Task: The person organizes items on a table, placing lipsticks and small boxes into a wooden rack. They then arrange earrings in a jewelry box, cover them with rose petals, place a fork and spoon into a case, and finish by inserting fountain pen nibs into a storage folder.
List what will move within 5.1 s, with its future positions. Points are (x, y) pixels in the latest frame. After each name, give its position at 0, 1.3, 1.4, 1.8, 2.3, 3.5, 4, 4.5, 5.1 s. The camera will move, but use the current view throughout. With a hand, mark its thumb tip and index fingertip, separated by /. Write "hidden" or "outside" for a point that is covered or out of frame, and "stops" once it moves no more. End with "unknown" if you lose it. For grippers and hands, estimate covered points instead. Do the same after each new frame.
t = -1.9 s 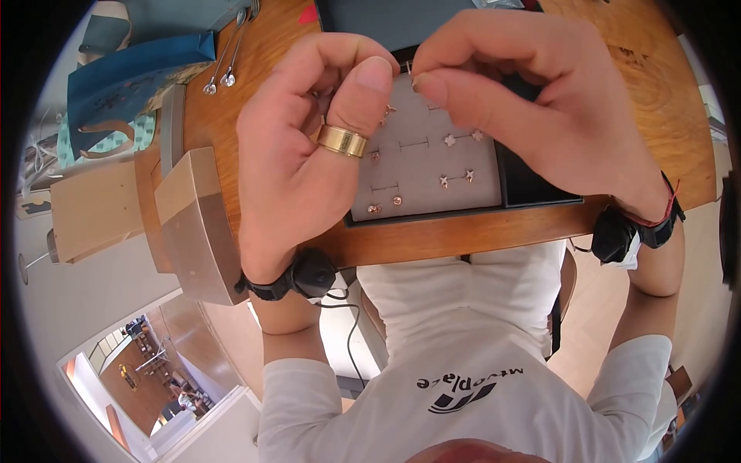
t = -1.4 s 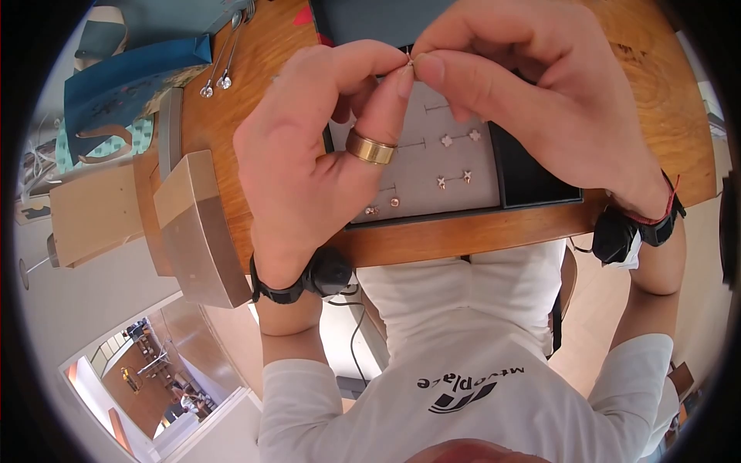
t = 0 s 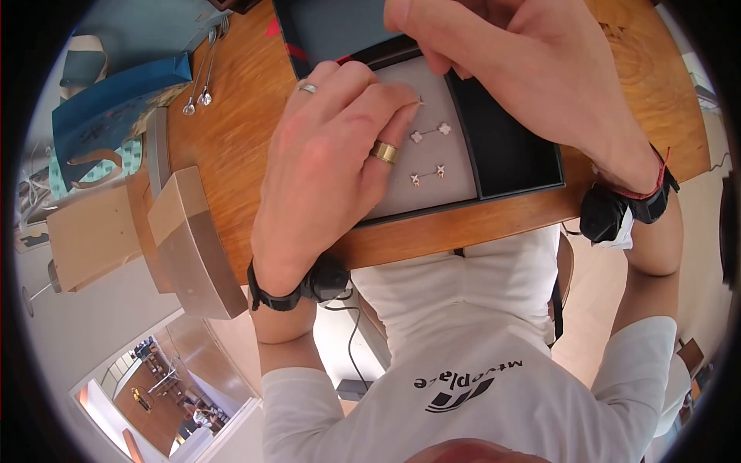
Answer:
whale-tail stud earring: (355, 114) (355, 114) (355, 114) (355, 114) (343, 84) (355, 71) (362, 59) (393, 88) (394, 109)
left hand: (403, 114)/(405, 96) (384, 108)/(393, 85) (361, 102)/(368, 80) (337, 114)/(332, 95) (330, 102)/(319, 93) (338, 82)/(332, 76) (348, 80)/(340, 57) (369, 102)/(370, 82) (371, 123)/(375, 108)
right hand: (414, 13)/(428, 34) (416, 16)/(429, 31) (415, 14)/(429, 29) (413, 15)/(430, 32) (412, 38)/(425, 44) (400, 107)/(389, 93) (405, 68)/(418, 70) (410, 8)/(439, 34) (409, 13)/(438, 38)

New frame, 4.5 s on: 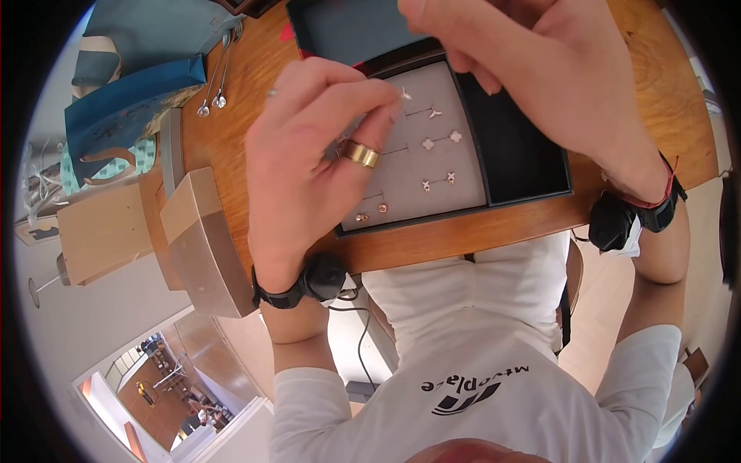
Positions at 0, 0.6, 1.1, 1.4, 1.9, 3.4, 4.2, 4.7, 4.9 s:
whale-tail stud earring: (405, 95) (406, 116) (409, 117) (413, 115) (411, 122) (409, 122) stops
round halo stud earring: hidden hidden hidden hidden hidden hidden (355, 115) (375, 103) (378, 109)
left hand: (382, 108)/(383, 89) (384, 129)/(388, 114) (382, 134)/(383, 111) (397, 139)/(397, 110) (408, 144)/(402, 113) (394, 134)/(396, 112) (337, 125)/(336, 105) (354, 112)/(351, 96) (359, 108)/(358, 96)
right hand: (420, 18)/(449, 43) (420, 24)/(448, 47) (418, 30)/(444, 50) (423, 34)/(441, 54) (415, 32)/(438, 54) unknown

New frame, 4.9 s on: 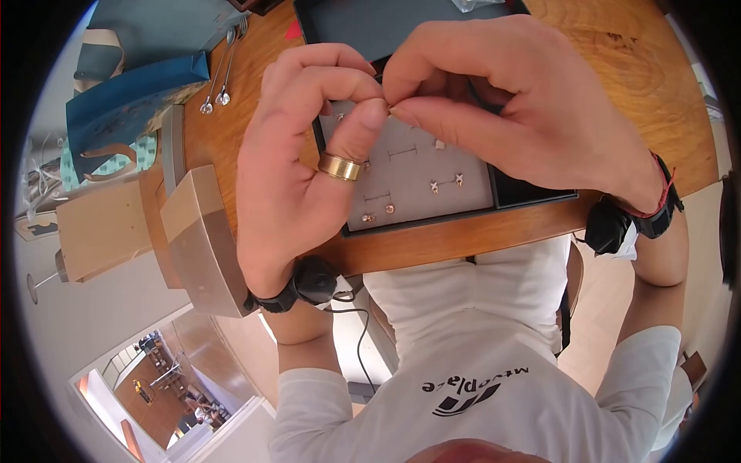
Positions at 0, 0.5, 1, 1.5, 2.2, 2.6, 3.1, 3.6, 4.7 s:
round halo stud earring: (388, 109) (393, 106) (397, 102) (391, 91) (394, 92) (384, 93) (381, 85) (386, 83) (383, 89)
left hand: (369, 107)/(368, 95) (378, 94)/(373, 92) (388, 112)/(381, 99) (386, 113)/(377, 100) (380, 110)/(363, 82) (374, 109)/(358, 71) (379, 97)/(361, 72) (374, 103)/(353, 58) (376, 100)/(358, 75)
right hand: (412, 118)/(399, 105) (410, 118)/(417, 95) (422, 125)/(438, 104) (419, 106)/(429, 100) (417, 95)/(432, 98) (420, 90)/(430, 94) (418, 88)/(430, 92) (421, 81)/(434, 82) (433, 63)/(450, 65)

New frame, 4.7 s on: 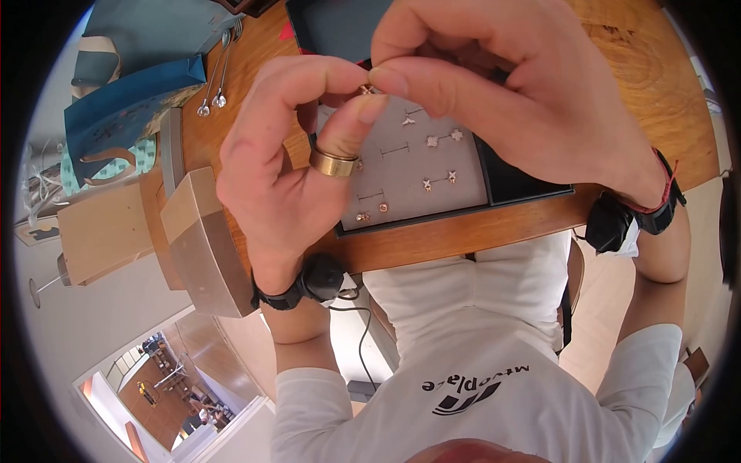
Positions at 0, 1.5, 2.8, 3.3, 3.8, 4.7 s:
round halo stud earring: (367, 89) (395, 142) (410, 149) stops
round halo stud earring: hidden hidden hidden (341, 145) (344, 148) (359, 131)
left hand: (365, 100)/(346, 75) (376, 155)/(387, 130) (396, 156)/(401, 139) (314, 117)/(304, 105) (327, 147)/(329, 134) (349, 143)/(354, 130)
right hand: (417, 60)/(437, 62) (409, 45)/(436, 52) (406, 49)/(432, 52) (411, 44)/(441, 46) unknown

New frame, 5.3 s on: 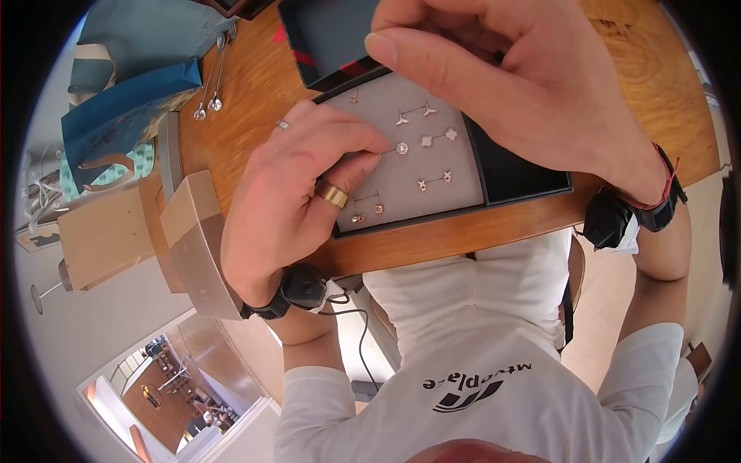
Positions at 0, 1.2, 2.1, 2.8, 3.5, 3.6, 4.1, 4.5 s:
small rose-gold stud earring: (354, 167) (354, 167) (354, 167) (354, 167) (301, 119) (299, 111) (347, 116) hidden
left hand: (361, 162)/(374, 146) (360, 163)/(364, 146) (297, 141)/(301, 116) (330, 173)/(326, 163) (295, 144)/(291, 132) (293, 132)/(295, 118) (315, 122)/(333, 111) (345, 129)/(352, 120)
right hand: (394, 54)/(425, 53) (392, 59)/(417, 54) (388, 46)/(405, 50) (398, 202)/(373, 193) (377, 145)/(359, 149) (391, 123)/(379, 125) (392, 81)/(407, 67) (395, 70)/(409, 53)

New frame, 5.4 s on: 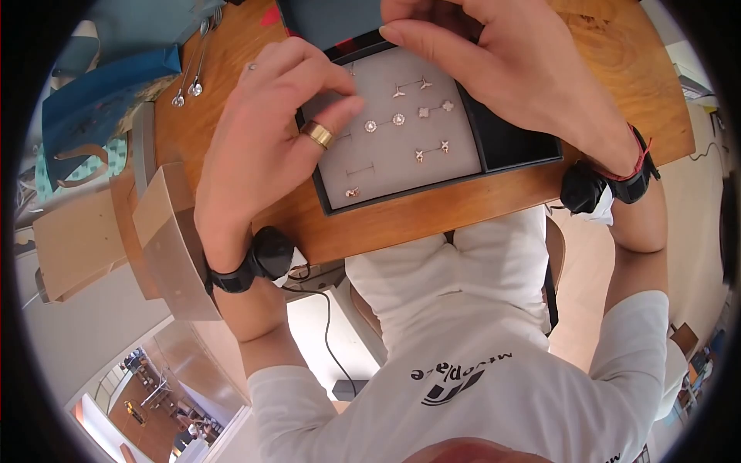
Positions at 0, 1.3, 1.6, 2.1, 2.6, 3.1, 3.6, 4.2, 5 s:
small rose-gold stud earring: hidden hidden hidden hidden hidden hidden hidden (382, 61) (363, 51)
left hand: (341, 102)/(341, 86) (336, 90)/(337, 78) (342, 97)/(342, 85) (334, 99)/(335, 86) (338, 107)/(340, 92) (335, 99)/(335, 87) (333, 92)/(333, 74) (359, 79)/(356, 54) (333, 71)/(327, 50)
right hand: (407, 35)/(423, 22) (402, 37)/(416, 22) (406, 36)/(420, 24) (403, 40)/(412, 24) (404, 45)/(415, 28) (406, 43)/(419, 28) (396, 37)/(404, 15) (384, 20)/(376, 15) (376, 15)/(372, 32)

